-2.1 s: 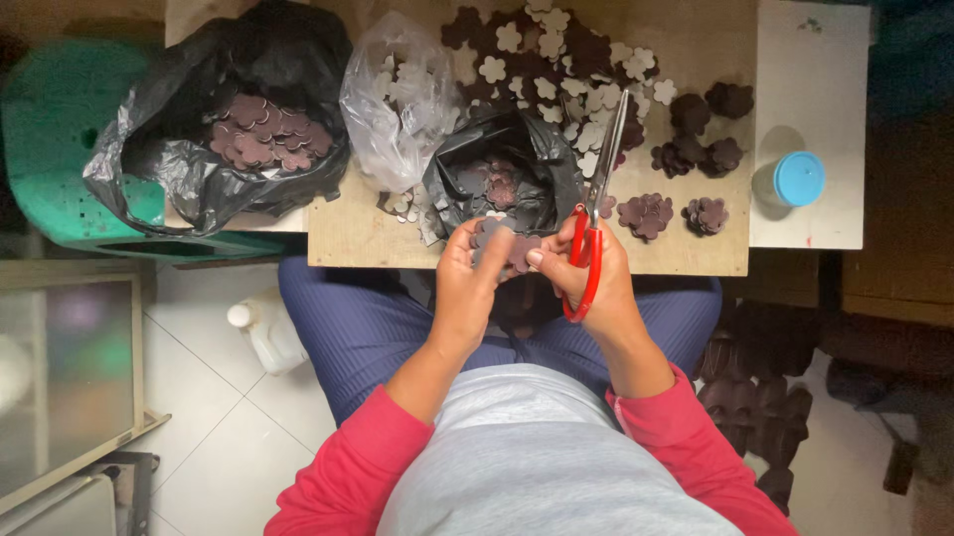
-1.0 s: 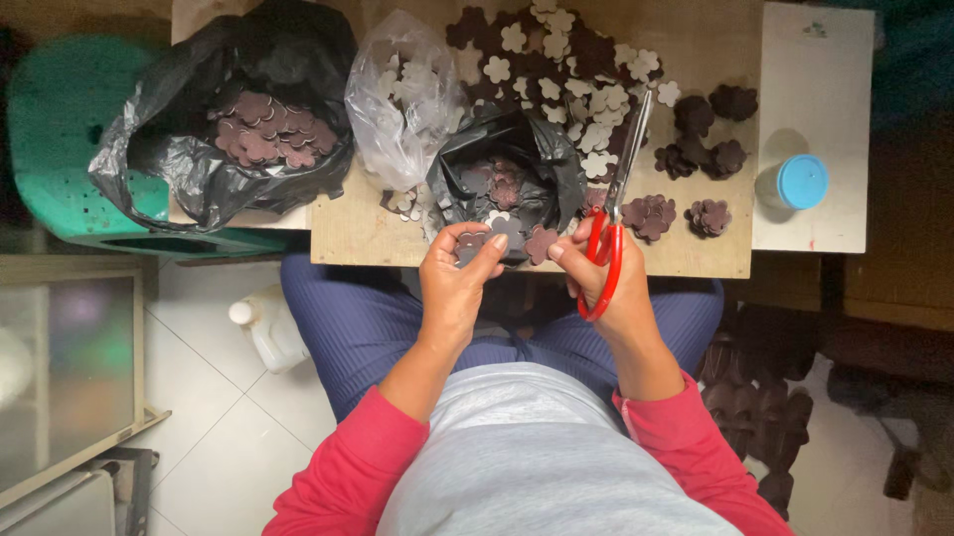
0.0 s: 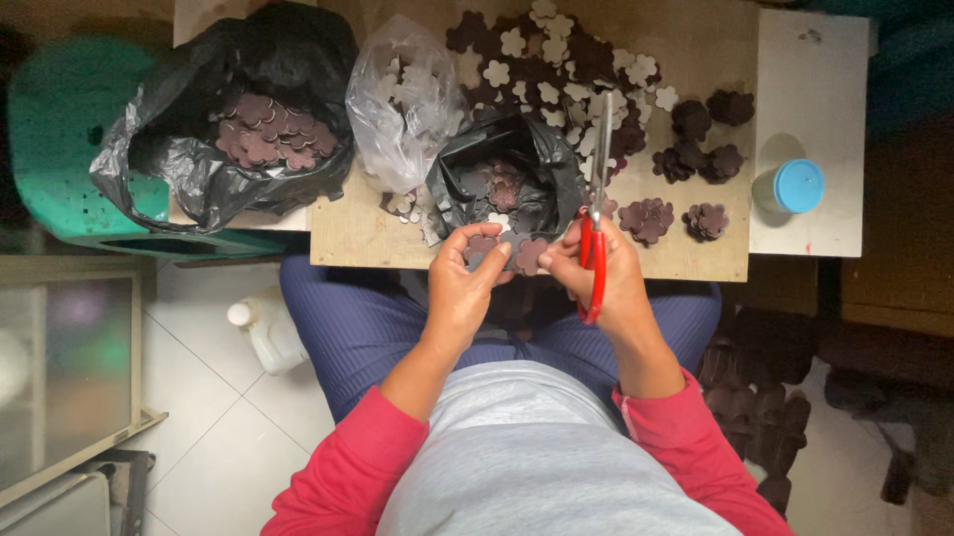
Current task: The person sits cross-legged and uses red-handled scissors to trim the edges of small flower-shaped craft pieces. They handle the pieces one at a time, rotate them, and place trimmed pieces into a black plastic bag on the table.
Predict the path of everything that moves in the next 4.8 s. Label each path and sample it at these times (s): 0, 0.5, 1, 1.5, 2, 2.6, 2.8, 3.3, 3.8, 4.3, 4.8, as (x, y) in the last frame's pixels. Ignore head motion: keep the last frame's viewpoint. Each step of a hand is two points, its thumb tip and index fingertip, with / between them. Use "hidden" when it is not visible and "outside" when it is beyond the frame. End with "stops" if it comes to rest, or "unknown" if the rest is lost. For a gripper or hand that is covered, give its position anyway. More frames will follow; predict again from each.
red-handled scissors: (598, 208) (590, 224) (550, 275) (595, 248) (594, 250) (581, 257) (592, 243) (594, 237) (553, 293) stops
bunch of brown and grey flower cutouts: (502, 252) (484, 245) (479, 243) (494, 256) (511, 267) (510, 273) (506, 263) (513, 269) (491, 263) (503, 272) (507, 271)
left hand: (508, 247)/(501, 228) (495, 241)/(481, 227) (495, 242)/(477, 218) (503, 256)/(490, 241) (491, 256)/(502, 250) (505, 262)/(510, 254) (508, 266)/(498, 242) (513, 271)/(508, 249) (509, 266)/(494, 237) (523, 278)/(514, 252) (527, 280)/(518, 253)
right hand: (548, 259)/(570, 246) (558, 255)/(569, 252) (544, 311)/(530, 295) (538, 281)/(558, 262) (538, 271)/(568, 256) (540, 282)/(566, 265) (549, 275)/(573, 258) (543, 283)/(566, 262) (545, 331)/(536, 305) (543, 341)/(540, 316) (544, 333)/(546, 320)

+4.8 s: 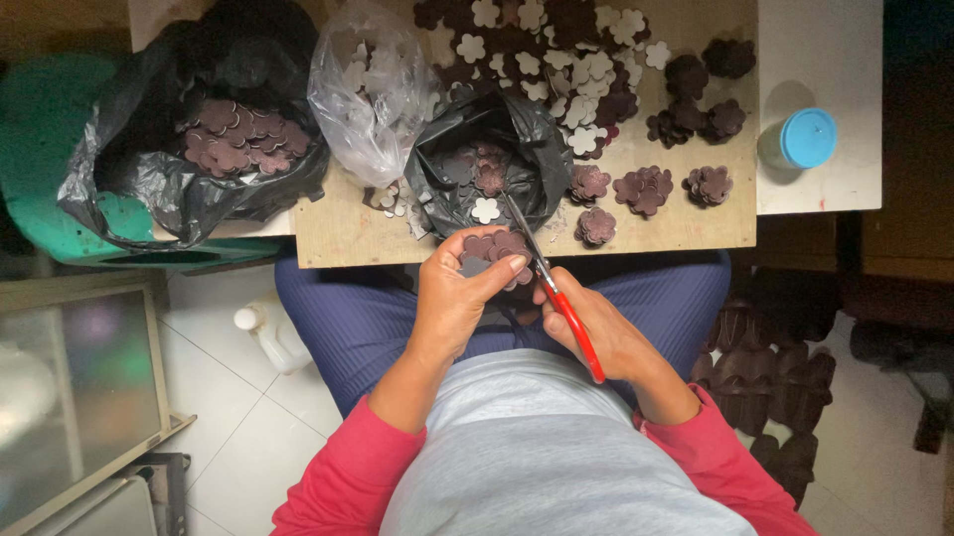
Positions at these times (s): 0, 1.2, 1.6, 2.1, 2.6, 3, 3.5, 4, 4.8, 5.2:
red-handled scissors: (544, 274) (543, 279) (536, 282) (539, 286) (535, 277) (536, 277) (536, 277) (585, 241) (538, 265) (663, 235)
bunch of brown and grey flower cutouts: (495, 253) (484, 255) (478, 246) (478, 248) (480, 253) (480, 251) (478, 251) (494, 261) (480, 282) (489, 280)
brown flower cutout: hidden hidden hidden hidden hidden hidden hidden (507, 253) (504, 276) (600, 254)
left hand: (518, 261)/(505, 232) (503, 256)/(497, 232) (501, 249)/(486, 221) (500, 252)/(483, 224) (500, 254)/(487, 232) (501, 254)/(488, 232) (498, 251)/(486, 229) (474, 237)/(492, 232) (492, 278)/(488, 268) (506, 275)/(507, 263)
right hand: (540, 316)/(542, 300) (543, 321)/(562, 320) (544, 324)/(531, 311) (531, 335)/(536, 303) (514, 330)/(551, 275) (516, 332)/(555, 285) (519, 332)/(557, 287) (527, 279)/(551, 260) (504, 287)/(534, 270) (604, 255)/(633, 249)

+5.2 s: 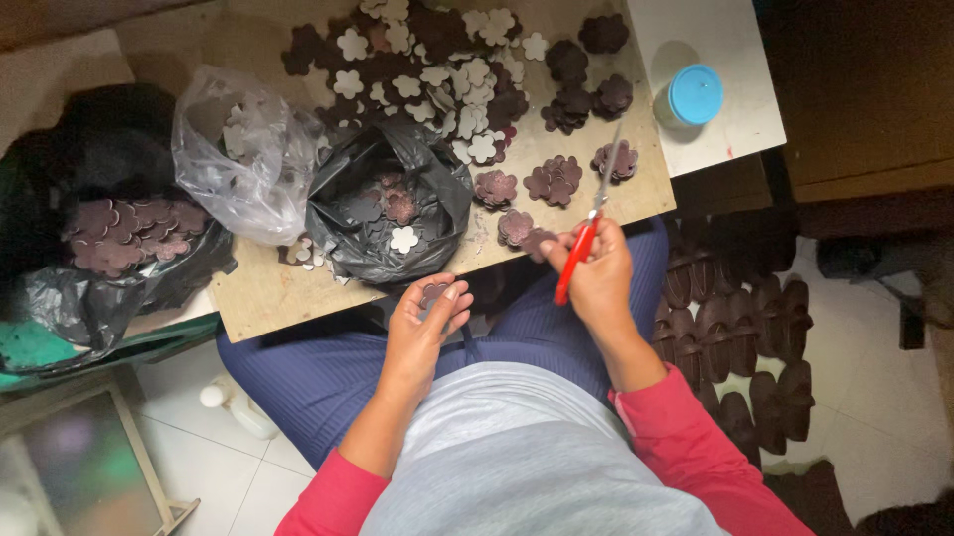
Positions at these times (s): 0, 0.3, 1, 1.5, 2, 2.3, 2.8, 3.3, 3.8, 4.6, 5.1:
red-handled scissors: (598, 210) (598, 186) (600, 178) (583, 206) (517, 240) (528, 227) (505, 241) (524, 225) (535, 243) (474, 283) (528, 230)
bunch of brown and grey flower cutouts: (437, 298) (442, 298) (428, 297) (461, 303) (465, 299) (466, 293) (455, 287) (458, 293) (453, 290) (450, 292) (464, 287)
brown flower cutout: (540, 244) (561, 225) (565, 216) stops
left hand: (451, 289)/(453, 277) (460, 291)/(461, 278) (446, 290)/(445, 276) (456, 295)/(456, 254) (463, 289)/(474, 271) (456, 284)/(470, 278) (443, 282)/(458, 272) (436, 284)/(453, 268) (443, 287)/(446, 264) (442, 294)/(447, 248) (443, 286)/(449, 261)
right hand: (546, 243)/(573, 230) (564, 222)/(594, 208) (571, 215)/(600, 196) (548, 242)/(572, 224) (485, 282)/(502, 264) (488, 280)/(509, 261) (479, 309)/(496, 265) (485, 280)/(506, 259) (491, 288)/(513, 263) (454, 316)/(478, 283) (491, 285)/(510, 266)

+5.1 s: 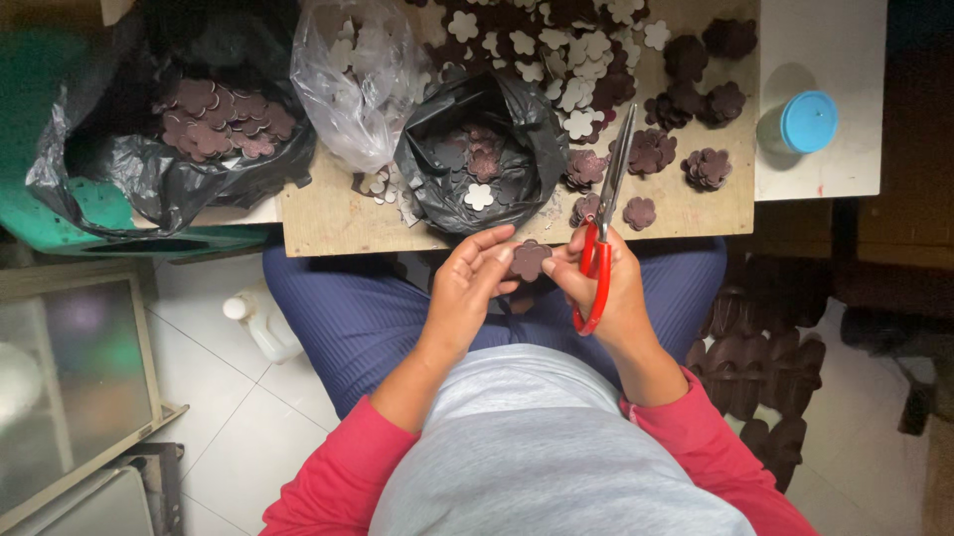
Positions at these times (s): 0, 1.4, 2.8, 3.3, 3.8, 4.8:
red-handled scissors: (602, 219) (678, 219) (661, 211) (571, 202) (567, 171) (555, 185)
bunch of brown and grey flower cutouts: (528, 261) (607, 242) (642, 216) stops
small stack of brown flower cutouts: hidden hidden hidden (492, 143) (490, 221) (490, 234)
left hand: (503, 255)/(511, 231) (506, 249)/(510, 234) (491, 147)/(479, 110) (493, 156)/(481, 139) (466, 209)/(488, 213) (474, 220)/(491, 207)
right hand: (549, 265)/(574, 251) (619, 249)/(647, 242) (625, 231)/(659, 224) (532, 238)/(555, 218) (502, 236)/(534, 212) (503, 241)/(532, 213)

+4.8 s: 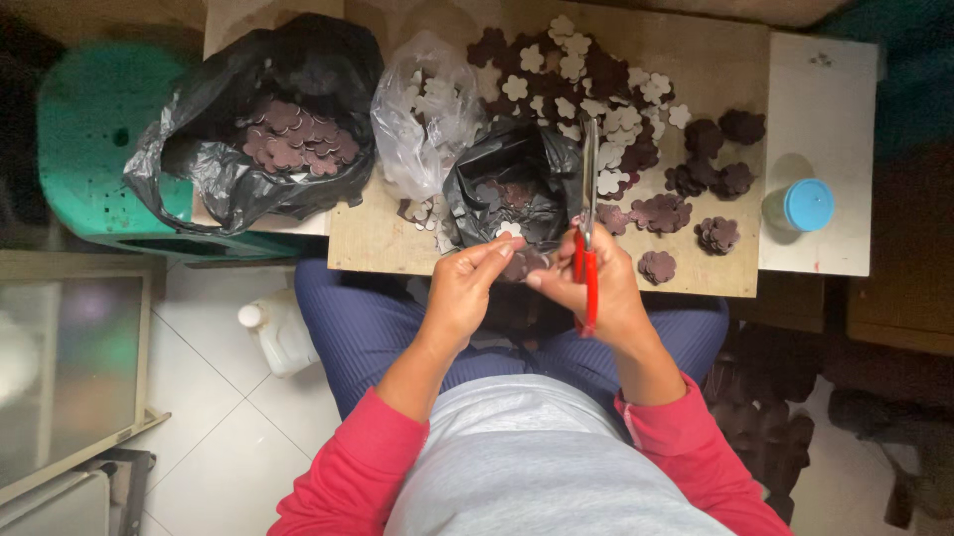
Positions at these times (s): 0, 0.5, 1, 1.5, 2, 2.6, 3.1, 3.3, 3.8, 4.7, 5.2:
red-handled scissors: (586, 228) (596, 237) (555, 286) (551, 292) (551, 295) (590, 266) (656, 253) (591, 281) (614, 271) (555, 295) (553, 295)
small stack of brown flower cutouts: (520, 265) (537, 275) (509, 264) (508, 265) (507, 266) (517, 284) (515, 281) (529, 287) (539, 281) (521, 266) (518, 266)
left hand: (507, 250)/(522, 241) (522, 266)/(526, 257) (511, 256)/(506, 235) (517, 265)/(510, 242) (517, 265)/(511, 241) (529, 277)/(526, 262) (486, 249)/(520, 237) (499, 254)/(532, 242) (525, 268)/(528, 248) (521, 268)/(522, 242) (520, 268)/(518, 240)
right hand: (532, 273)/(561, 250) (548, 290)/(575, 265) (551, 326)/(539, 305) (545, 336)/(551, 321) (548, 337)/(558, 331) (542, 308)/(566, 294) (575, 282)/(607, 272) (541, 307)/(570, 294) (550, 298)/(583, 283) (551, 336)/(550, 318) (549, 336)/(563, 329)

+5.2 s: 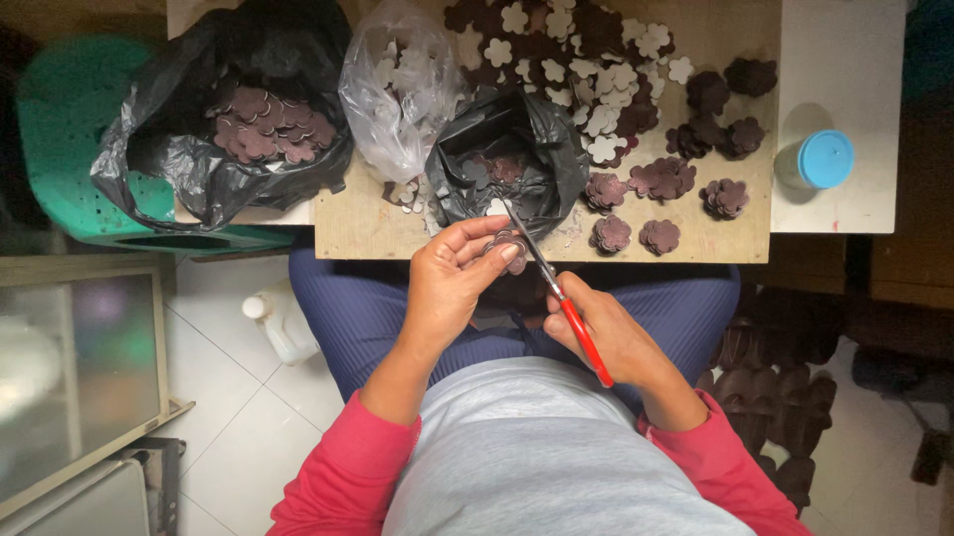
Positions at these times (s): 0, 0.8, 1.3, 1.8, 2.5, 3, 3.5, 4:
red-handled scissors: (549, 275) (616, 230) (697, 227) (713, 215) (721, 222) (679, 218) (609, 224) (612, 162)
small stack of brown flower cutouts: (507, 249) (528, 272) (626, 253) (661, 237) stops
left hand: (510, 250)/(507, 221) (519, 261)/(524, 249) (512, 270)/(514, 272) (483, 204)/(481, 192) (476, 169)/(482, 162) (485, 168)/(489, 164) (480, 169)/(486, 164) (506, 186)/(496, 176)
right hand: (545, 319)/(560, 310) (555, 275)/(577, 259) (625, 257)/(657, 251) (663, 248)/(704, 245) (660, 243)/(703, 247) (624, 247)/(660, 246) (564, 255)/(597, 251) (534, 217)/(579, 194)

